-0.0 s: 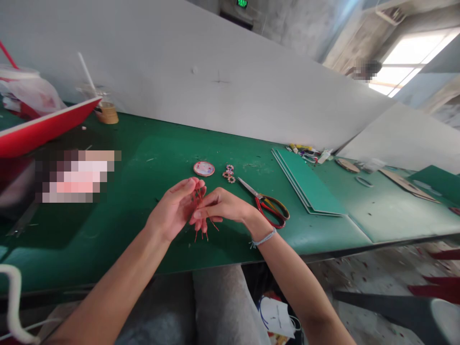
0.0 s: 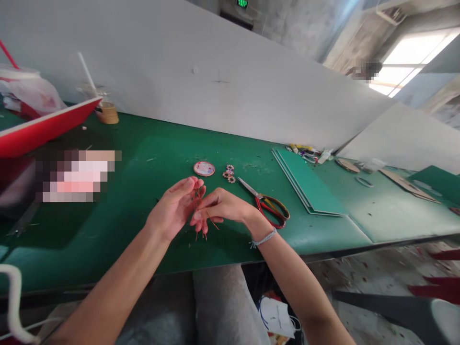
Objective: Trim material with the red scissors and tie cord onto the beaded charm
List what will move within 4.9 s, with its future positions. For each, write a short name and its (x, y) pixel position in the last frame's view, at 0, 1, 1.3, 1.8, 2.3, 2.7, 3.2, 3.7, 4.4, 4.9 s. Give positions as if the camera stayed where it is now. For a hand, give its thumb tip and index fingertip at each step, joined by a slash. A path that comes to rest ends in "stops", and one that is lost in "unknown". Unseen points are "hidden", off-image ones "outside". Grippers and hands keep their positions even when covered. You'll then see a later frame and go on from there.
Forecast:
thin red cord: (201, 207) (208, 197) (204, 203) (195, 205) (196, 204) (204, 202) (210, 195) (207, 201) (204, 199) (202, 201)
left hand: (197, 183)/(195, 182) (205, 186)/(203, 184) (203, 182)/(200, 182) (186, 173)/(184, 176) (187, 173)/(187, 175) (204, 183)/(204, 184) (203, 180)/(205, 180) (205, 183)/(206, 179) (200, 179)/(201, 177) (201, 180)/(200, 179)
right hand: (193, 219)/(192, 226) (208, 190)/(204, 203) (201, 200)/(201, 210) (202, 218)/(204, 226) (214, 198)/(216, 207) (203, 193)/(209, 198) (216, 192)/(219, 194) (204, 201)/(206, 204) (203, 204)/(205, 205) (200, 207)/(199, 208)

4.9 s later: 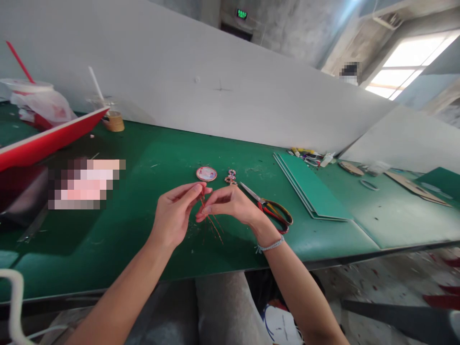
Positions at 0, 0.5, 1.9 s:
right hand: (204, 213)/(203, 213) (208, 213)/(208, 213) (205, 202)/(206, 205)

